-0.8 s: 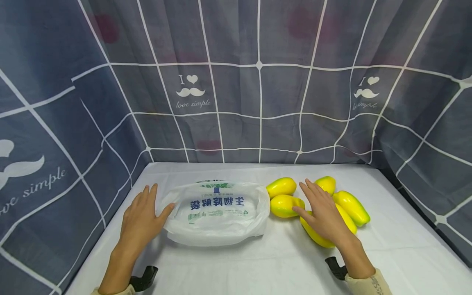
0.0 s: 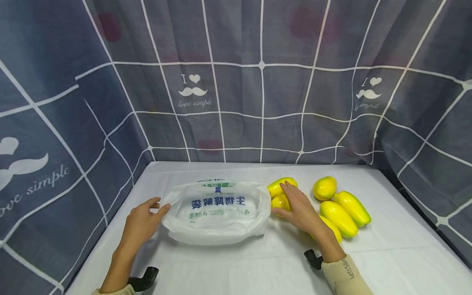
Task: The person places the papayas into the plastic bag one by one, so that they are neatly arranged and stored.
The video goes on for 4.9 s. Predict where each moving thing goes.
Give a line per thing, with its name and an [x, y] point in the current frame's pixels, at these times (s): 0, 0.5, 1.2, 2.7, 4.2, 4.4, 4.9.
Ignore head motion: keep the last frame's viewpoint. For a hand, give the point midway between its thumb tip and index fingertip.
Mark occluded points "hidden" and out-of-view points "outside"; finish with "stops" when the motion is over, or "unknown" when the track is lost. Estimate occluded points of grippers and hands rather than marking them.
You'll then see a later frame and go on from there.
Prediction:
yellow papaya: [282, 205] [283, 206] [284, 206] [289, 194] [234, 191] [221, 193] [201, 189]
right hand: [276, 199] [278, 205] [281, 207] [289, 194] [232, 194] [218, 195] [197, 191]

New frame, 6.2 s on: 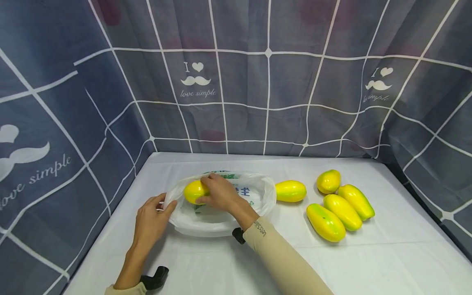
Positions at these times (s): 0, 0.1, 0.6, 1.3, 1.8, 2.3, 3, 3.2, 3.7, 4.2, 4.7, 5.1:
right hand: [195, 193] [196, 193] [195, 192] [195, 189] [196, 189] [196, 189] [196, 191] [197, 191] [200, 191] [231, 180] [258, 176] [275, 178]

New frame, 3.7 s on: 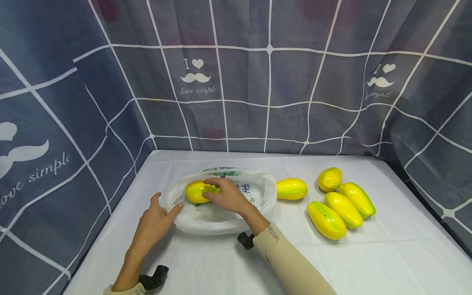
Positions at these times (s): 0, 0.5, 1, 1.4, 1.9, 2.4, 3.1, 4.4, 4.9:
yellow papaya: [291, 189] [291, 189] [291, 189] [291, 189] [287, 188] [287, 189] [288, 190] [275, 177] [255, 181]
right hand: [200, 189] [231, 179] [259, 174] [276, 176] [284, 180] [286, 185] [287, 186] [275, 174] [254, 178]

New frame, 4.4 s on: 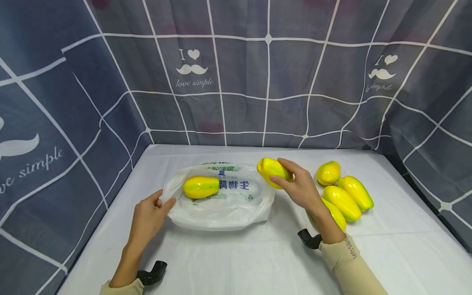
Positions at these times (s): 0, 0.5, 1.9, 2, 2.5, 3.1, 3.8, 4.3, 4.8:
yellow papaya: [274, 173] [254, 178] [199, 192] [197, 193] [195, 197] stops
right hand: [273, 169] [252, 174] [195, 190] [194, 191] stops

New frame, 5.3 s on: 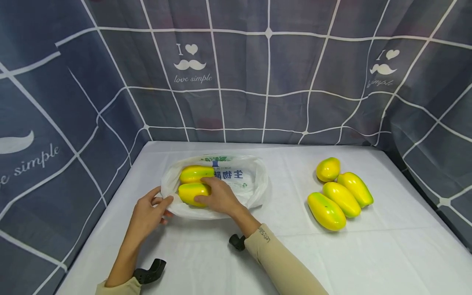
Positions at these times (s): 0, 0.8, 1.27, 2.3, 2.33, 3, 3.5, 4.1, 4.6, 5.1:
yellow papaya with green streak: [327, 211] [327, 211] [327, 211] [327, 211] [327, 211] [327, 210] [327, 211] [326, 212] [324, 208] [301, 199]
right hand: [194, 190] [219, 187] [268, 194] [327, 207] [328, 207] [330, 211] [332, 212] [331, 214] [329, 212] [309, 203]

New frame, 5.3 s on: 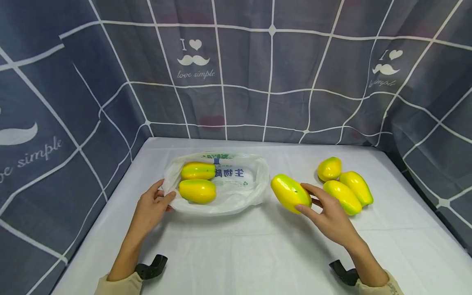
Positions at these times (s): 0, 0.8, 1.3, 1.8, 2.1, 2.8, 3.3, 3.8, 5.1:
yellow papaya with green streak: [291, 194] [226, 183] [194, 186] [194, 189] [191, 192] [190, 195] [191, 198] [191, 198] [191, 202]
right hand: [298, 197] [229, 187] [197, 186] [195, 188] [192, 190] [190, 193] [191, 198] [190, 199] [193, 203]

